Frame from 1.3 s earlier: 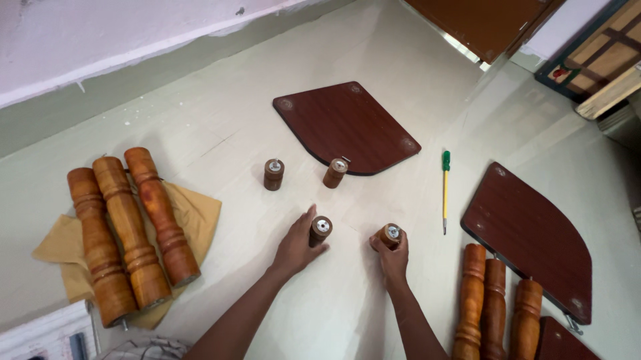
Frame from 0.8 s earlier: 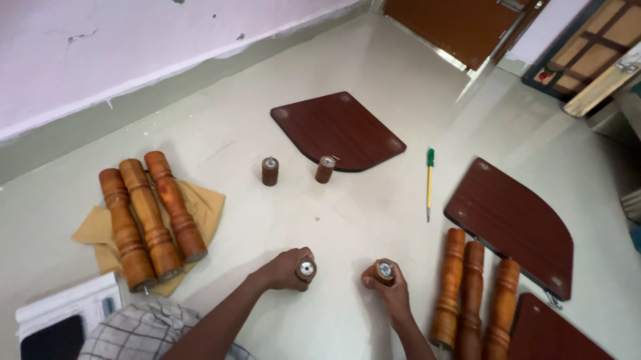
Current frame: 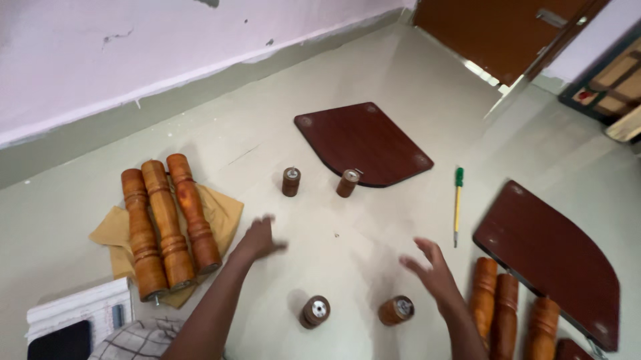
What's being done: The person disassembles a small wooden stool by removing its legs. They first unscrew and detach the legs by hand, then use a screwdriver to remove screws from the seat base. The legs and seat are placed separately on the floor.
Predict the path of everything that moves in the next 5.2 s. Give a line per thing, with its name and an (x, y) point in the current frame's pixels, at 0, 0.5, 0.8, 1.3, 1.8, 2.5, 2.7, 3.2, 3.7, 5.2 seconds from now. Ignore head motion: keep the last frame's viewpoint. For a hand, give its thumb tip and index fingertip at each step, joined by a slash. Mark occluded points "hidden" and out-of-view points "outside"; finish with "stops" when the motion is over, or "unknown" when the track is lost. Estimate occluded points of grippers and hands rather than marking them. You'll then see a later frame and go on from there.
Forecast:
short wooden foot with metal cap: (290, 181) (285, 176) (301, 224) stops
short wooden foot with metal cap: (348, 183) (338, 183) (366, 222) (379, 231) stops
dark red wooden seat panel: (363, 143) (363, 143) (363, 143) (363, 143) (363, 143) (359, 139) (358, 138) (354, 157) stops
left hand: (289, 250)/(273, 216) (299, 185)/(286, 176) (310, 234)/(297, 218) (266, 231)/(253, 212) (267, 199)/(270, 186) (269, 199)/(274, 187) (269, 199)/(274, 188) (271, 200)/(275, 190) (327, 169)/(299, 175) (313, 163)/(296, 175)
right hand: (404, 262)/(419, 245) (337, 185)/(336, 172) (366, 225)/(365, 208) (369, 198)/(374, 183) (356, 171)/(359, 168) (354, 181)/(359, 168) (353, 181)/(356, 167) (336, 195)/(338, 186) (415, 192)/(430, 202) (422, 180)/(423, 193)

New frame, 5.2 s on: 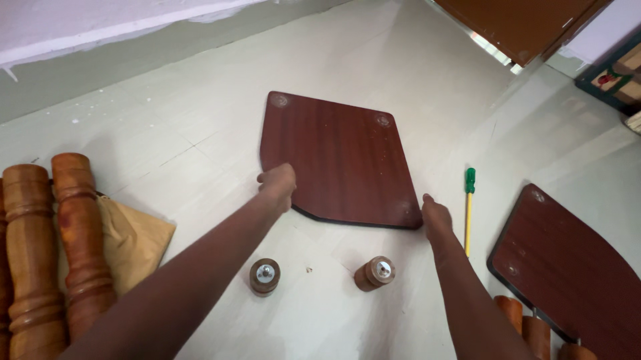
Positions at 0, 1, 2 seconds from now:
dark red wooden seat panel: (338, 161) (388, 196) (336, 328)
left hand: (285, 172)/(264, 184) (289, 142)/(301, 165) outside
right hand: (426, 193)/(426, 207) (504, 274)/(504, 288) outside

